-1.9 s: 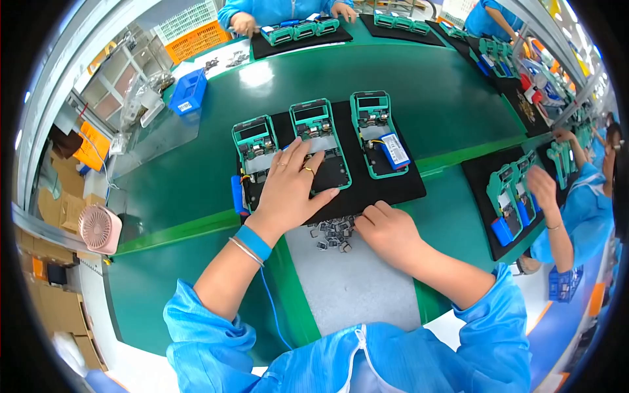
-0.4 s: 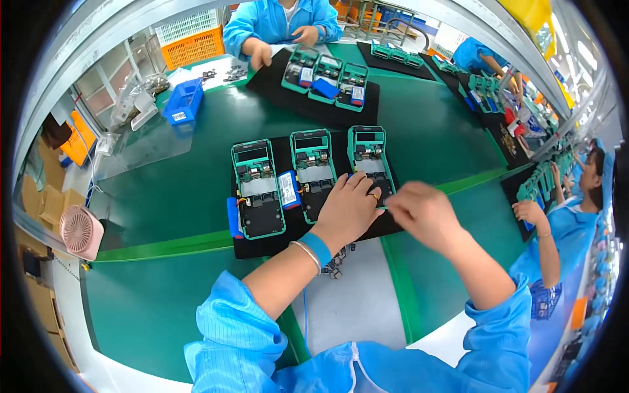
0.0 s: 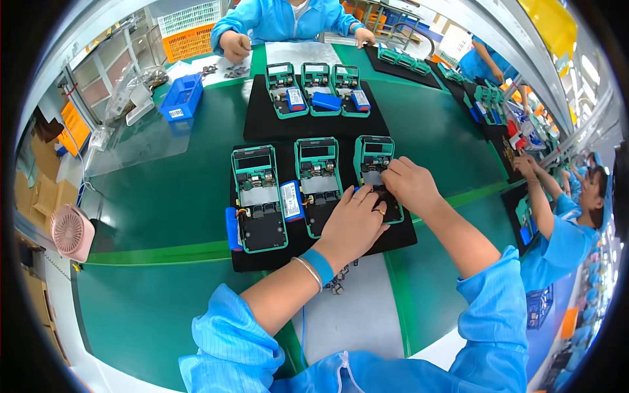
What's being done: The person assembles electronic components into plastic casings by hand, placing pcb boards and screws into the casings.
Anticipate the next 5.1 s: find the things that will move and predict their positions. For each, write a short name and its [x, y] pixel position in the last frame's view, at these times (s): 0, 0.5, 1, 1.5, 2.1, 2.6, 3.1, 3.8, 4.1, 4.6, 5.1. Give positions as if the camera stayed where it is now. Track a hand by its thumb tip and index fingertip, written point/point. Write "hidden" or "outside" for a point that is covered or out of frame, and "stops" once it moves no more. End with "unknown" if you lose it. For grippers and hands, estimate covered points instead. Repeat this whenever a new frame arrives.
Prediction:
black tray with three green casings: [320, 195] [320, 195] [320, 195] [322, 192] [430, 219] [483, 242] [489, 244] stops
blue plastic parts bin: [182, 97] [182, 97] [182, 97] [182, 97] [182, 97] [182, 97] [182, 97] [214, 127] [316, 244] [366, 274] [252, 150]
blue battery pack: [356, 191] [359, 189] [436, 221] [501, 249] stops
left hand: [383, 226]/[382, 205] [383, 227]/[381, 205] [371, 228]/[375, 202] [219, 234]/[216, 222] [342, 254]/[340, 249] [443, 291]/[437, 278] [220, 148]/[217, 127] [204, 159]/[202, 155] [259, 265]/[265, 259] [280, 277]/[294, 276] [200, 165]/[202, 168]
right hand: [391, 184]/[392, 182] [391, 178]/[390, 174] [390, 174]/[396, 171] [394, 207]/[399, 198] [464, 229]/[464, 218] [501, 254]/[507, 244] [386, 319]/[384, 312] [387, 314]/[386, 302] stops

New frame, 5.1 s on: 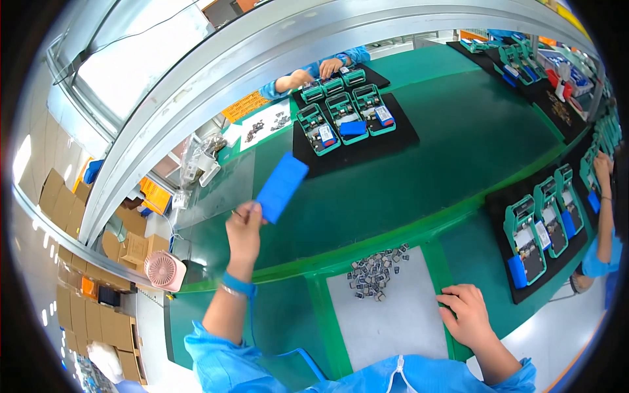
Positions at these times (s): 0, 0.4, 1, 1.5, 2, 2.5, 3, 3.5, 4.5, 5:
black tray with three green casings: [350, 126] [350, 126] [340, 133] [370, 189] [364, 193] [359, 192] stops
blue plastic parts bin: [282, 187] [234, 146] stops
blue battery pack: [326, 136] [326, 136] [326, 136] [326, 136] [326, 136] [331, 210] [305, 204] [301, 224] hidden hidden
left hand: [258, 205]/[262, 206] [279, 175]/[266, 158] [284, 185]/[286, 178] [312, 262]/[308, 244] [315, 245]/[303, 220] [340, 218]/[332, 192] [300, 201]/[300, 186] [314, 224]/[302, 207] [331, 239]/[327, 219] [338, 235]/[330, 219]
right hand: [442, 312]/[440, 300] [427, 287]/[417, 264] [388, 156]/[402, 132] [431, 212]/[445, 185] [388, 262]/[385, 252] [374, 260]/[370, 251] [367, 260]/[364, 252] [381, 275]/[391, 277] [401, 273]/[400, 269] [340, 202]/[339, 200]

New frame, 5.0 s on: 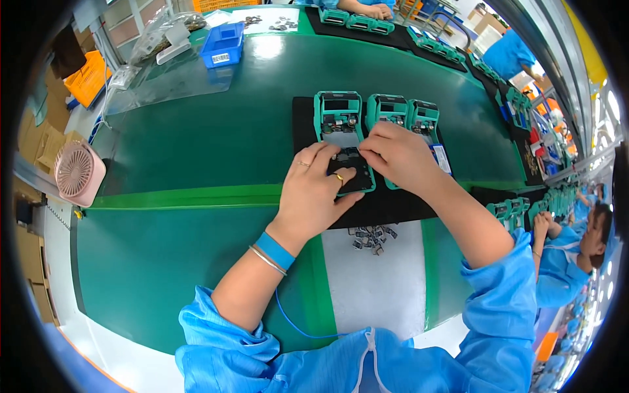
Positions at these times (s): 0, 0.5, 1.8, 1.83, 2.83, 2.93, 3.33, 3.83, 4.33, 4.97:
blue battery pack: hidden hidden hidden hidden [384, 153] [368, 141] stops
left hand: [353, 195]/[350, 174] [357, 195]/[354, 173] [355, 192]/[354, 170] [351, 192]/[350, 169] [381, 137]/[383, 118] [358, 138]/[369, 116] [402, 198]/[394, 161] [405, 198]/[397, 162] [397, 196]/[392, 162] [226, 75]/[216, 66]
right hand: [368, 157]/[369, 154] [361, 145]/[361, 142] [379, 148]/[382, 143] [385, 160]/[389, 156] [409, 239]/[403, 229] [419, 209]/[416, 202] [403, 146]/[404, 141] [409, 155]/[411, 150] [407, 143]/[406, 134] [423, 212]/[427, 209]

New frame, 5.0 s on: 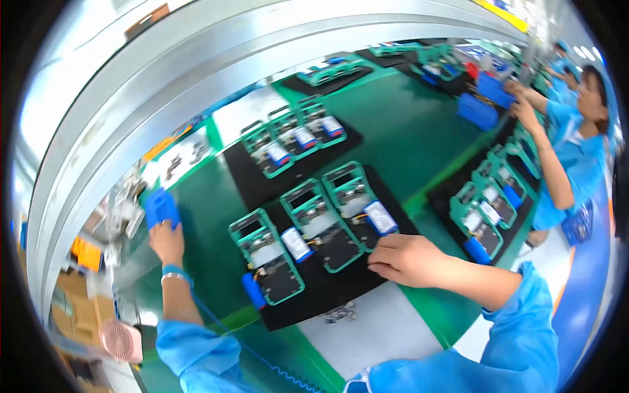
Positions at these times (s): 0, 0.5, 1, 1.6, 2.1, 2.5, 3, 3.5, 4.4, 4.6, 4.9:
blue plastic parts bin: [162, 210] [350, 221] [451, 140] [536, 127] [536, 127] [536, 127] [536, 127] [536, 127] hidden hidden hidden
blue plastic parts bin: [478, 111] [478, 111] [478, 111] [478, 111] [436, 121] [291, 237] [189, 251] [183, 230] stops
left hand: [179, 225]/[169, 221] [330, 279]/[328, 279] [387, 292]/[400, 256] [350, 311]/[348, 279] [323, 315]/[317, 287] [311, 296]/[297, 267] [212, 274]/[205, 269] [253, 264]/[229, 241] [295, 286]/[267, 260] [329, 273]/[312, 241] [363, 242]/[340, 206]
right hand: [374, 269]/[376, 264] [371, 247]/[372, 237] [468, 141]/[468, 147] [473, 118]/[468, 121] [413, 140]/[416, 129] [361, 238]/[347, 232] [347, 307]/[326, 300] [410, 265]/[406, 228] [386, 292]/[381, 284] [366, 316]/[361, 310] [365, 316]/[364, 309]

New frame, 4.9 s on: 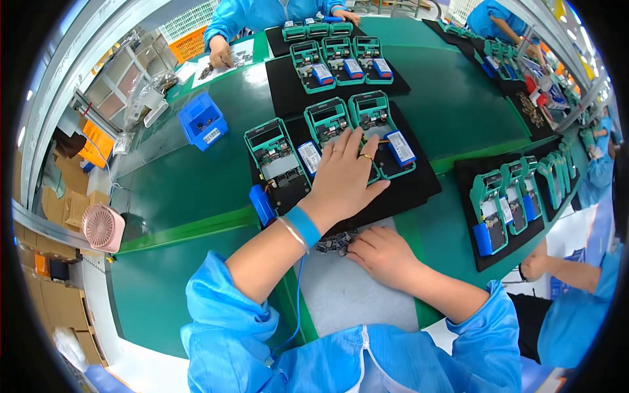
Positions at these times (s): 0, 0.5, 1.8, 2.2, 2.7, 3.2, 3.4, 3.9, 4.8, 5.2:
blue battery pack: [400, 148] [400, 148] [383, 163] [385, 166] [385, 169] [381, 172] [376, 170] [364, 166] stops
left hand: [378, 181]/[368, 138] [351, 197]/[354, 155] [390, 177]/[369, 171] [391, 174]/[379, 153] [389, 176]/[380, 158] [381, 175]/[382, 160] [379, 178]/[387, 156] [324, 320]/[329, 300] [269, 308]/[264, 294] [275, 307]/[268, 292]
right hand: [353, 260]/[355, 252] [368, 263]/[368, 257] [393, 138]/[392, 133] [393, 138]/[392, 134] [392, 132]/[389, 126] [399, 134]/[399, 120] [399, 135]/[397, 120] [415, 162]/[414, 152] [403, 169]/[402, 162] [408, 172]/[406, 166]

